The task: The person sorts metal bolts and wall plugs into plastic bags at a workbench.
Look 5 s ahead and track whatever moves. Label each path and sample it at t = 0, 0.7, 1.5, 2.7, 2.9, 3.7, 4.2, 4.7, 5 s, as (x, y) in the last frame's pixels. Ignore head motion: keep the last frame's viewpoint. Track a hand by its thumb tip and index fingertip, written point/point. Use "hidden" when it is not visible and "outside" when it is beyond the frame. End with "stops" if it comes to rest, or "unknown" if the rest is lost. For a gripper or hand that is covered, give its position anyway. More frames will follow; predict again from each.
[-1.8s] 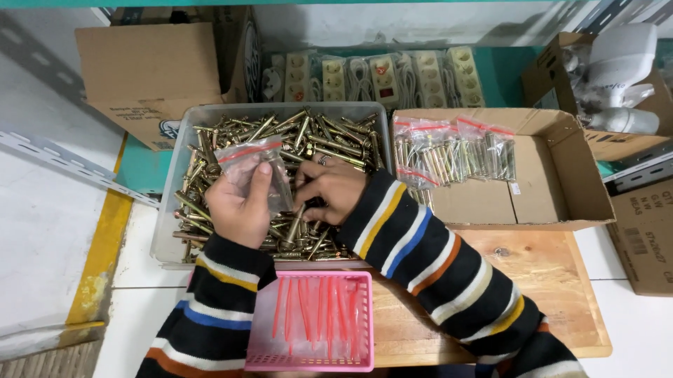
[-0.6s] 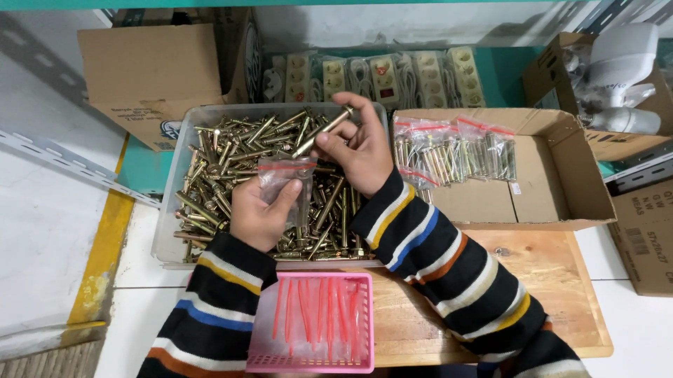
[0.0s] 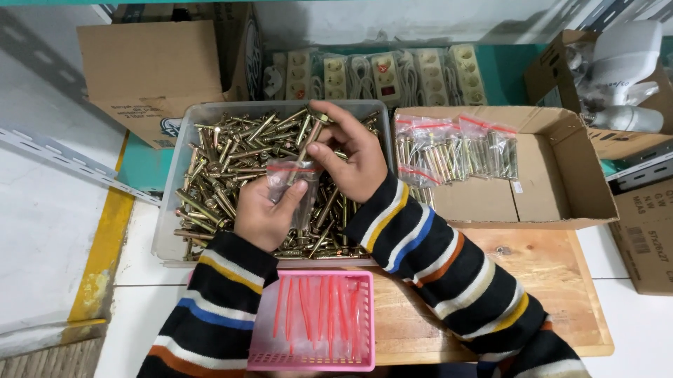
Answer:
clear zip bag with red seal: (293, 191) (293, 192) (296, 192) (300, 197) (293, 196) (291, 191) (288, 186) (287, 190) (277, 182)
brass-colored anchor bolt: (306, 147) (307, 153) (313, 155) (298, 183) (293, 190) (289, 193) hidden hidden hidden
left hand: (312, 181)/(312, 198) (312, 179)/(309, 207) (315, 180)/(311, 202) (310, 180)/(314, 195) (300, 182)/(310, 190) (301, 184)/(309, 185) (300, 184)/(300, 167) (310, 181)/(312, 179) (287, 173)/(298, 175)
right hand: (306, 146)/(312, 100) (328, 130)/(318, 121) (325, 131)/(332, 122) (299, 154)/(305, 139) (296, 166)/(290, 152) (298, 157)/(299, 154) (298, 154)/(296, 137) (296, 168)/(298, 151) (307, 145)/(300, 132)

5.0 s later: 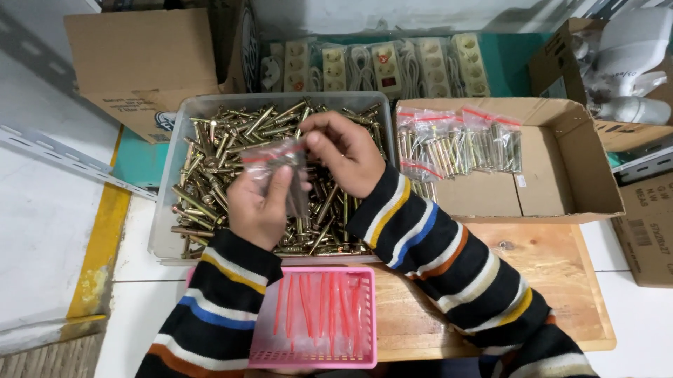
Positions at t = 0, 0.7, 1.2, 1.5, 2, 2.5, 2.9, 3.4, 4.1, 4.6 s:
clear zip bag with red seal: (276, 176) (248, 173) (238, 173) (240, 172) (245, 172) (260, 175) (264, 176) (265, 176) (280, 181) (279, 180)
brass-colored anchor bolt: hidden hidden (290, 160) (296, 144) (318, 168) (298, 171) (310, 151) (317, 149) (313, 155) (312, 156)
left hand: (286, 167)/(298, 169) (251, 160)/(264, 159) (239, 159)/(253, 159) (240, 159)/(257, 157) (250, 161)/(259, 159) (265, 164)/(271, 166) (272, 163)/(277, 164) (270, 163)/(278, 163) (289, 167)/(292, 168) (295, 165)/(294, 179)
right hand: (306, 138)/(299, 125) (309, 216)/(290, 211) (295, 171)/(292, 159) (300, 154)/(301, 139) (295, 170)/(298, 159) (291, 182)/(287, 164) (296, 152)/(299, 142) (322, 132)/(297, 133) (298, 163)/(310, 143) (302, 164)/(308, 146)

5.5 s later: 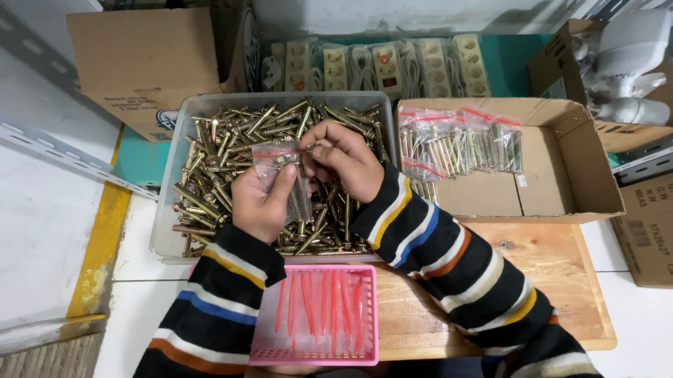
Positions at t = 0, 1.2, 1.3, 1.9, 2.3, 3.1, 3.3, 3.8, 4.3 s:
clear zip bag with red seal: (282, 180) (281, 179) (281, 177) (280, 178) (280, 179) (296, 184) (299, 186) (304, 195) (298, 190)
brass-colored anchor bolt: (310, 153) (315, 154) (314, 150) (314, 148) (317, 153) (319, 129) (314, 135) (299, 158) (293, 169)
left hand: (302, 159)/(308, 175) (292, 162)/(297, 165) (295, 163)/(298, 166) (290, 165)/(299, 162) (293, 163)/(299, 158) (294, 168)/(304, 159) (297, 168)/(313, 164) (298, 173)/(310, 189) (289, 168)/(301, 156)
right hand: (313, 148)/(304, 144) (299, 168)/(312, 140) (311, 160)/(312, 136) (316, 143)/(314, 119) (317, 127)/(316, 110) (346, 109)/(354, 98) (332, 116)/(342, 101) (292, 164)/(304, 145) (300, 160)/(298, 161)

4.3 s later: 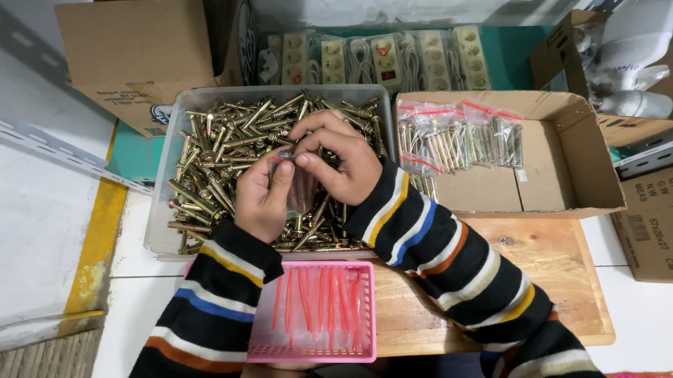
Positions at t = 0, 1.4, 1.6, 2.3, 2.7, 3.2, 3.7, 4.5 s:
clear zip bag with red seal: (296, 185) (307, 199) (308, 196) (308, 189) (309, 193) (305, 187) (307, 188) (296, 178)
left hand: (286, 163)/(299, 150) (318, 197)/(305, 148) (318, 184)/(303, 165) (305, 172)/(291, 141) (311, 186)/(288, 139) (302, 174)/(305, 157) (308, 177)/(301, 155) (285, 160)/(289, 154)
right hand: (297, 155)/(295, 156) (306, 166)/(296, 162) (301, 158)/(296, 157) (304, 162)/(295, 151) (298, 152)/(297, 155) (304, 150)/(297, 145) (303, 149)/(307, 153) (295, 153)/(299, 140)

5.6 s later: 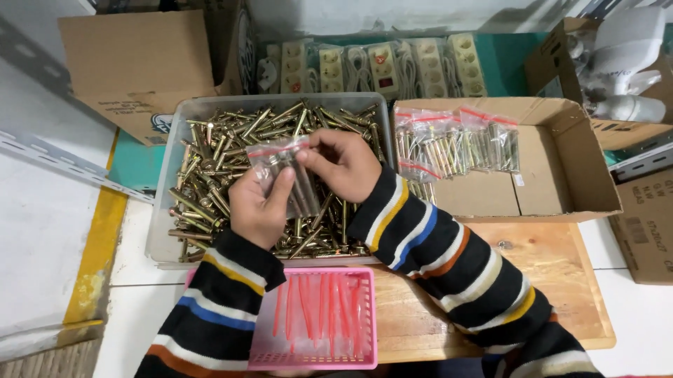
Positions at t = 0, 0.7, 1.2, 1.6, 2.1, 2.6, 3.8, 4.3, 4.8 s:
clear zip bag with red seal: (285, 176) (298, 174) (366, 163) (460, 163) (456, 184) (472, 189) (463, 187) (457, 191) (457, 193)
left hand: (294, 167)/(298, 176) (290, 170)/(292, 157) (341, 149)/(344, 140) (423, 152)/(425, 152) (436, 189)/(428, 190) (447, 187)/(459, 169) (435, 195)/(430, 185) (436, 199)/(422, 195) (439, 197)/(424, 197)
right hand: (298, 153)/(300, 150) (306, 131)/(306, 130) (358, 143)/(359, 116) (456, 143)/(460, 124) (446, 165)/(448, 149) (458, 156)/(455, 147) (449, 176)/(459, 161) (452, 176)/(459, 164) (451, 181)/(461, 165)

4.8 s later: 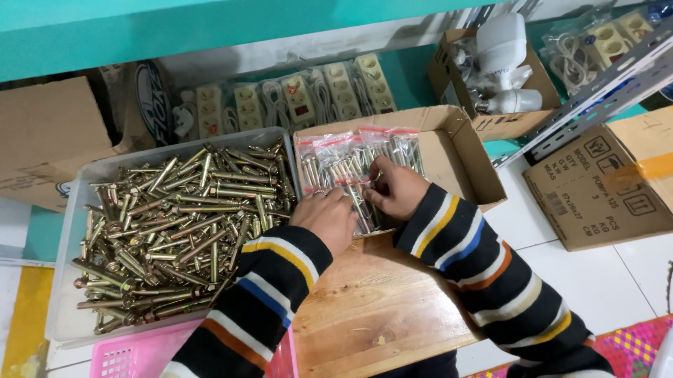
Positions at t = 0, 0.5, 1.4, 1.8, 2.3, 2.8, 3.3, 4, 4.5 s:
clear zip bag with red seal: (359, 208) (311, 233) stops
clear zip bag with red seal: hidden hidden (199, 356) (185, 371) outside (162, 302) (184, 250) (181, 250) (167, 236)
left hand: (355, 212)/(345, 213) (247, 273)/(253, 253) (211, 361)/(196, 339) (204, 364)/(191, 337) (177, 367)/(175, 358) (174, 289)/(175, 277) (192, 234)/(189, 242) (191, 232)/(190, 226) (162, 228)/(167, 221)
right hand: (366, 194)/(372, 178) (301, 203)/(313, 193) (214, 335)/(205, 333) (175, 357)/(180, 353) (157, 377)/(153, 371) (152, 278)/(156, 271) (165, 215)/(167, 213) (173, 225)/(181, 217) (200, 209)/(181, 194)

